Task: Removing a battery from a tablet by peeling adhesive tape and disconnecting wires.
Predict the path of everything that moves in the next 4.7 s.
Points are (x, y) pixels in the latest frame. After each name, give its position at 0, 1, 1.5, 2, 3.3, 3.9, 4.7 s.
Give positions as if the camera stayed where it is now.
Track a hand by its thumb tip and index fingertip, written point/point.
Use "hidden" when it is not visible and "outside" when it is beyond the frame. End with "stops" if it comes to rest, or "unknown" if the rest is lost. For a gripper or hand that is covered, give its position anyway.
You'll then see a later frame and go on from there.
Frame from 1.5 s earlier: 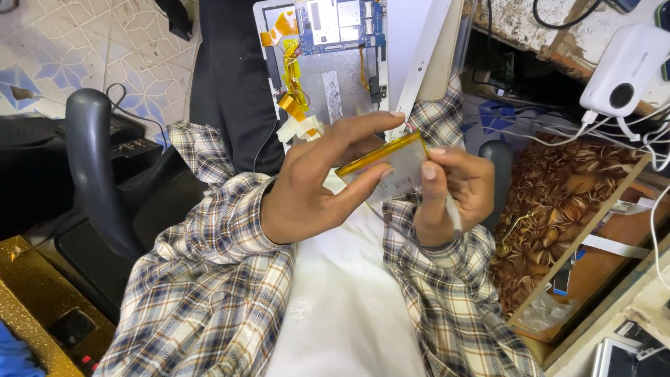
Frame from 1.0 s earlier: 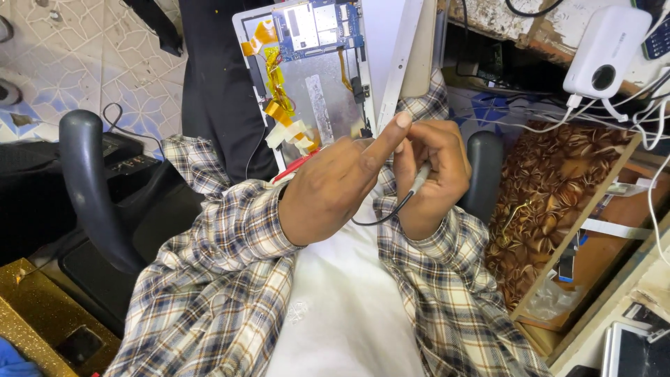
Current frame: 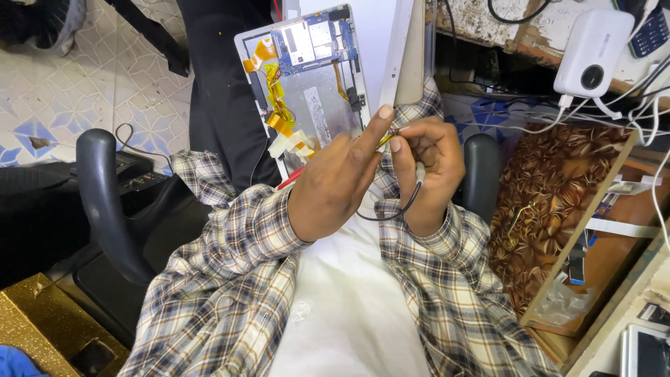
silver battery with yellow taped edges: (379, 152) (379, 165) (381, 159) (378, 164) (375, 154) (366, 172) (364, 179)
grey test probe with black cable: (420, 171) (421, 165) (433, 165) (410, 169) (421, 163) (421, 174) (440, 160)
left hand: (380, 159)/(382, 119) (375, 157)/(396, 130) (382, 159)/(384, 117) (383, 164)/(389, 129) (378, 157)/(377, 106) (373, 152)/(365, 90) (370, 156)/(374, 92)
right hand: (400, 137)/(404, 135) (396, 137)/(400, 143) (408, 136)/(407, 131) (404, 133)/(396, 135) (398, 129)/(399, 131) (403, 144)/(406, 143) (409, 158)/(405, 159)

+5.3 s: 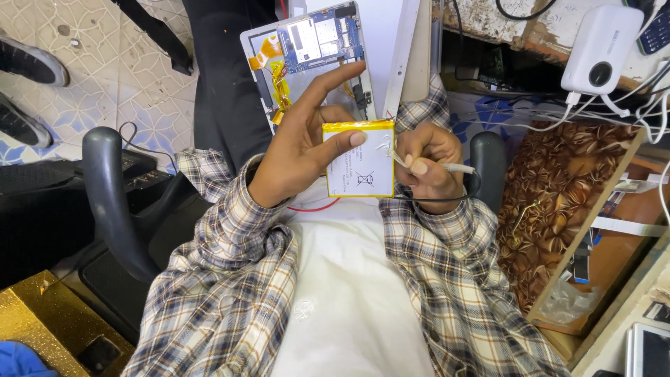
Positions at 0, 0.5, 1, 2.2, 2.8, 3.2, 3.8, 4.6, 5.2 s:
silver battery with yellow taped edges: (359, 159) (301, 98) (325, 107) (331, 117) (332, 119) (346, 150) (351, 165) (351, 185) (352, 187)
grey test probe with black cable: (440, 167) (456, 160) (443, 113) (492, 48) (509, 80) (421, 152) (424, 164) (417, 189) (408, 189)
left hand: (364, 135)/(358, 68) (291, 72)/(265, 14) (316, 85)/(300, 33) (330, 92)/(318, 42) (332, 96)/(323, 48) (353, 131)/(353, 84) (356, 146)/(356, 97) (345, 149)/(353, 146) (350, 156)/(355, 146)
right hand: (413, 161)/(412, 162) (444, 149)/(443, 146) (412, 98)/(420, 99) (495, 30)/(496, 27) (512, 60)/(503, 53) (388, 118)/(382, 112) (395, 127)/(396, 135) (377, 169)/(385, 188) (369, 171)/(384, 185)

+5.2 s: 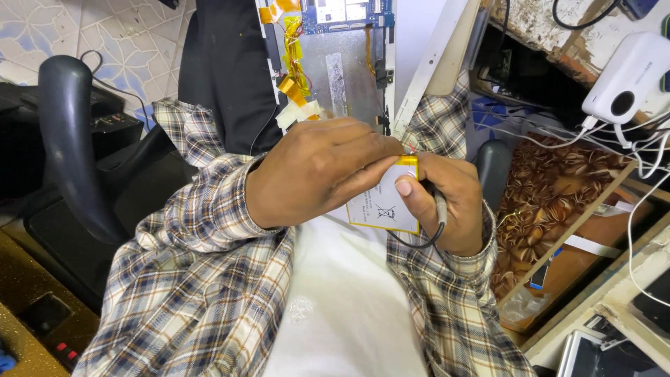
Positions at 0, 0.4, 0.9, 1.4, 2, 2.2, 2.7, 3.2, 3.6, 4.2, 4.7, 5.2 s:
silver battery with yellow taped edges: (382, 194) (382, 193) (379, 185) (374, 180) (377, 177) (380, 174) (390, 172) (397, 165) (401, 160) (407, 146) (434, 139) (445, 145)
grey test probe with black cable: (440, 205) (437, 203) (431, 203) (424, 202) (428, 199) (432, 196) (450, 192) (462, 183) (463, 184) (449, 221) (437, 234) (436, 242)
left hand: (392, 163)/(397, 153) (389, 153)/(392, 150) (389, 159)/(390, 149) (391, 153)/(397, 146) (384, 145)/(392, 140) (380, 150)/(390, 138) (360, 132)/(379, 134) (341, 138)/(375, 125) (357, 148)/(376, 117) (364, 161)/(364, 159) (389, 165)/(390, 166) (387, 169)/(384, 157)
right hand: (403, 179)/(410, 194) (400, 180)/(406, 193) (396, 175)/(410, 189) (392, 172)/(415, 190) (395, 170)/(410, 184) (398, 167)/(410, 181) (420, 160)/(418, 172) (432, 150)/(429, 166) (434, 151)/(429, 160) (429, 170)/(430, 167) (441, 200)/(433, 191) (428, 202)/(432, 200)

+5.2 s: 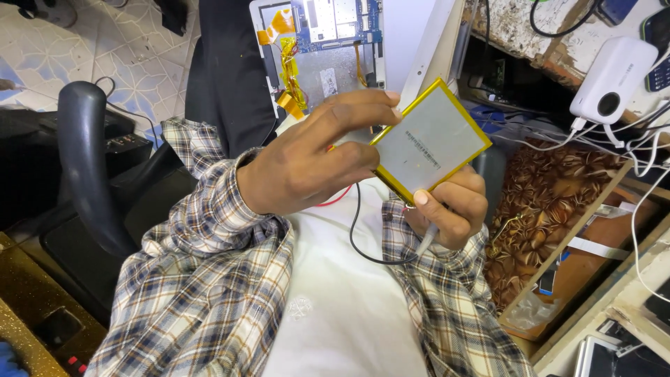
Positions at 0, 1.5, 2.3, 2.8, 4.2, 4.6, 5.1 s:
silver battery with yellow taped edges: (429, 142) (423, 124) (418, 122) (416, 116) (448, 125) (452, 123) (459, 134)
grey test probe with black cable: (428, 237) (423, 231) (423, 240) (448, 230) (447, 190) (460, 191) (447, 180)
left hand: (374, 165)/(372, 155) (397, 163)/(394, 125) (393, 160)/(380, 134) (394, 160)/(378, 132) (412, 172)/(432, 126) (396, 145)/(421, 112) (404, 158)/(418, 138)
right hand: (419, 199)/(422, 197) (394, 169)/(407, 191) (403, 192)/(404, 199) (438, 198)/(438, 185) (431, 153)/(430, 180) (440, 154)/(429, 152) (420, 160)/(415, 157)

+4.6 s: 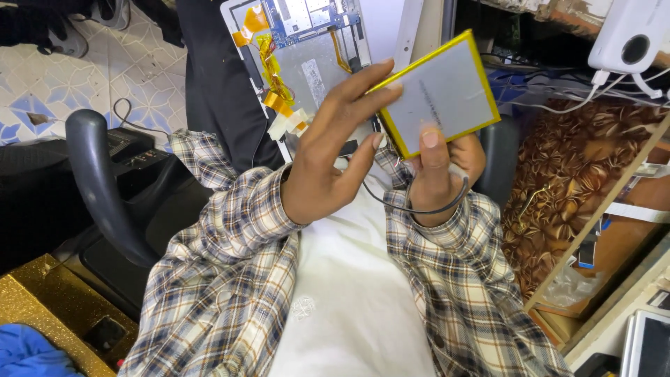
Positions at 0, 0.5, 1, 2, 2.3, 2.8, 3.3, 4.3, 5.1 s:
silver battery with yellow taped edges: (434, 95) (445, 106) (369, 135) (369, 147) (371, 149) (368, 152) (362, 193) (371, 195) (376, 179)
grey test probe with black cable: (456, 170) (442, 159) (418, 173) (431, 179) (428, 179) (424, 184) (434, 191) (453, 192) (451, 194)
left hand: (374, 129)/(392, 89) (383, 142)/(397, 118) (340, 125)/(347, 110) (327, 117)/(353, 115) (333, 117)/(353, 118) (341, 117)/(350, 122) (377, 152)/(369, 164) (361, 156)/(382, 154) (361, 144)/(367, 158)
right hand: (428, 132)/(420, 131) (408, 141)/(406, 138) (387, 147)/(384, 146) (396, 150)/(394, 156) (395, 152)/(393, 158) (392, 158)/(388, 158) (396, 162)/(396, 168) (414, 161)/(409, 171) (415, 162)/(413, 175)

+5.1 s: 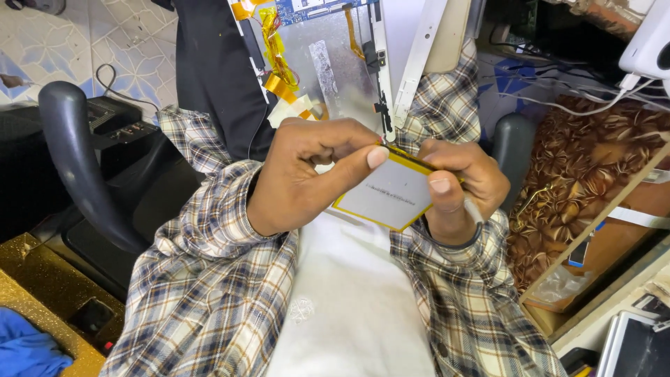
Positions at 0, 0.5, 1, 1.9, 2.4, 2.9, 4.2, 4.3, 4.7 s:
silver battery with yellow taped edges: (392, 188) (400, 176) (393, 177) (388, 170) (403, 160) (403, 160) (422, 159) (421, 159) (412, 150)
grey test probe with black cable: (471, 208) (455, 212) (454, 199) (473, 201) (455, 184) (455, 182) (451, 247) (450, 248) (448, 240)
left hand: (381, 152)/(384, 165) (367, 138)/(384, 127) (386, 147)/(387, 146) (378, 144)/(385, 140) (390, 162)/(392, 144) (392, 160)/(394, 141) (393, 207)/(392, 205) (391, 208)/(387, 207) (375, 201)/(371, 207)
right hand: (437, 172)/(429, 181) (425, 173)/(421, 172) (423, 165)/(415, 161) (445, 161)/(432, 143) (445, 143)/(430, 138) (449, 141)/(430, 135) (422, 223)/(453, 222) (421, 223)/(451, 221) (419, 220)/(445, 206)

